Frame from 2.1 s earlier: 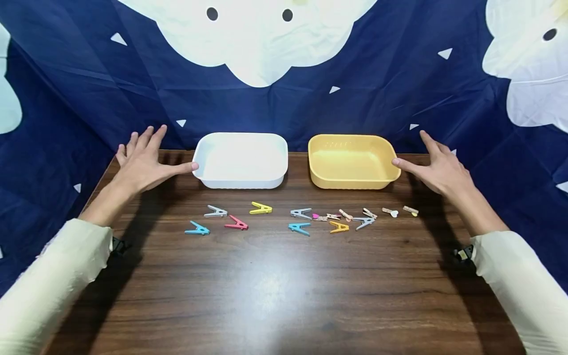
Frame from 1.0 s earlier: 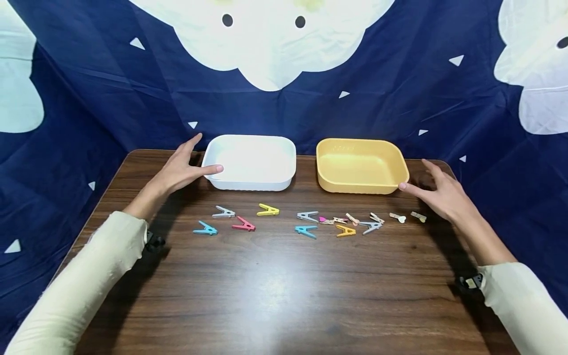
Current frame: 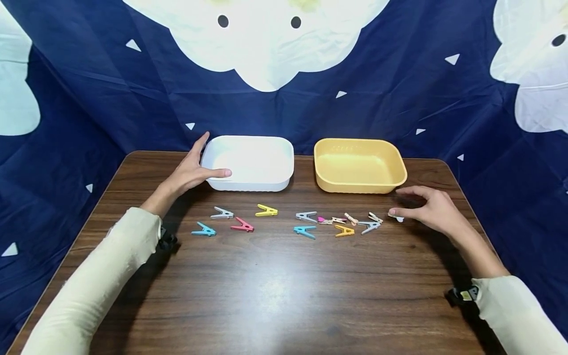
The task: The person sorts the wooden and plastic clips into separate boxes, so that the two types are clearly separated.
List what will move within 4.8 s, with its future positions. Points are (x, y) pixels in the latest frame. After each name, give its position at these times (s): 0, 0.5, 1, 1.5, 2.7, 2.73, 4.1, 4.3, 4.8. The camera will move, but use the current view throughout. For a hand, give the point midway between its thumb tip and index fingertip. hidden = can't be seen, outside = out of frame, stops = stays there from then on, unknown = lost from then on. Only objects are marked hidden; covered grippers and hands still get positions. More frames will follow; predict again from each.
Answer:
pale blue plastic clip: (370, 226) (370, 226) (370, 226) (370, 226) (371, 219) (371, 219) (351, 178) (349, 172) (339, 159)
right hand: (387, 201) (377, 213) (375, 222) (374, 229) (373, 222) (373, 221) (352, 181) (350, 175) (341, 163)

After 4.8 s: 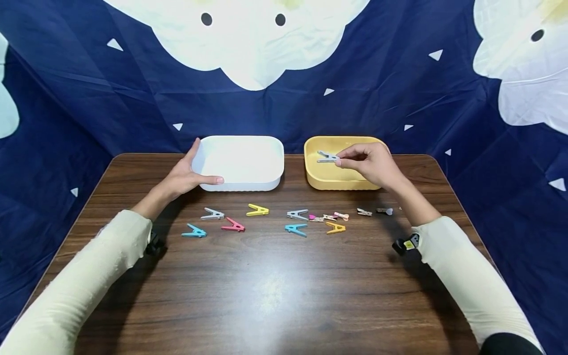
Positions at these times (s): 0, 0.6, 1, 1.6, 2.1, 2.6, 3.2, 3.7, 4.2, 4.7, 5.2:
pale blue plastic clip: (328, 157) (311, 151) (300, 145) (283, 144) (267, 138) (255, 137) (249, 138) (251, 157) stops
right hand: (330, 160) (314, 155) (302, 150) (285, 147) (268, 141) (255, 140) (249, 141) (248, 143) (253, 148) (257, 156) (257, 173)

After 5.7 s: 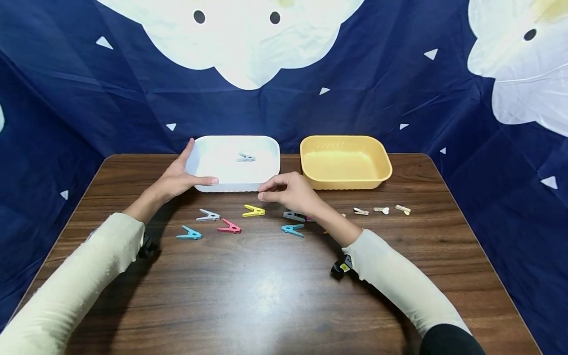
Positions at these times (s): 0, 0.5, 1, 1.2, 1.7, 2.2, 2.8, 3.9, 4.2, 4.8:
yellow plastic clip: (254, 211) (254, 211) (254, 211) (254, 211) (254, 210) (253, 210) (254, 197) (250, 169) (246, 162) (242, 154)
right hand: (251, 195) (251, 207) (251, 213) (250, 214) (252, 214) (252, 213) (253, 198) (249, 170) (246, 163) (240, 155)

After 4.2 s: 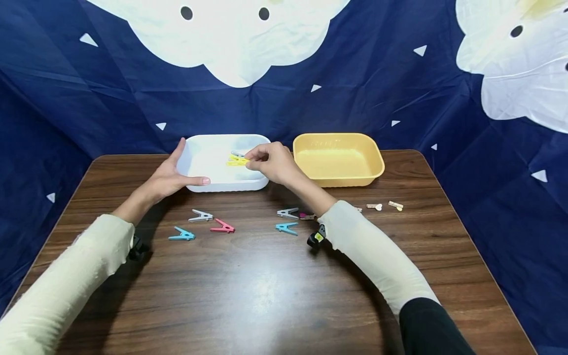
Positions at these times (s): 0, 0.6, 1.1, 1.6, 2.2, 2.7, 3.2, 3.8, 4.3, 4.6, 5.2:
right hand: (238, 162) (232, 154) (226, 153) (227, 161) (226, 175) (225, 186) (222, 208) (221, 231) (222, 235) (223, 232) (228, 225)

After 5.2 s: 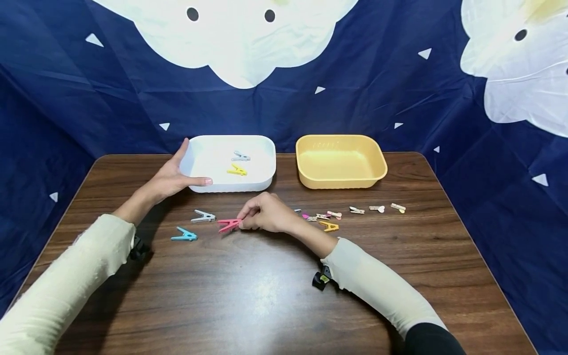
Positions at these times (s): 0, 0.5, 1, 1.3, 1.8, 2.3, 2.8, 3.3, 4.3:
red plastic clip: (230, 225) (241, 199) (250, 175) (255, 161) (253, 152) (249, 150) (255, 164) stops
right hand: (231, 226) (242, 202) (251, 178) (256, 166) (253, 157) (249, 153) (250, 153) (245, 162) (232, 186)

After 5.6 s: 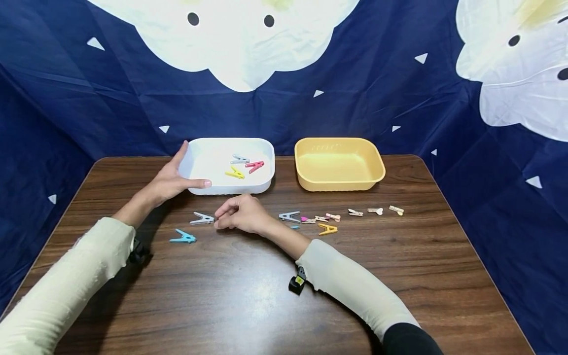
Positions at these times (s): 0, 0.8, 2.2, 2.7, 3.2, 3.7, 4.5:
pale blue plastic clip: (203, 218) (203, 219) (224, 203) (229, 189) (226, 176) (228, 162) (222, 154)
right hand: (206, 224) (203, 222) (225, 206) (232, 194) (230, 180) (229, 166) (222, 158)

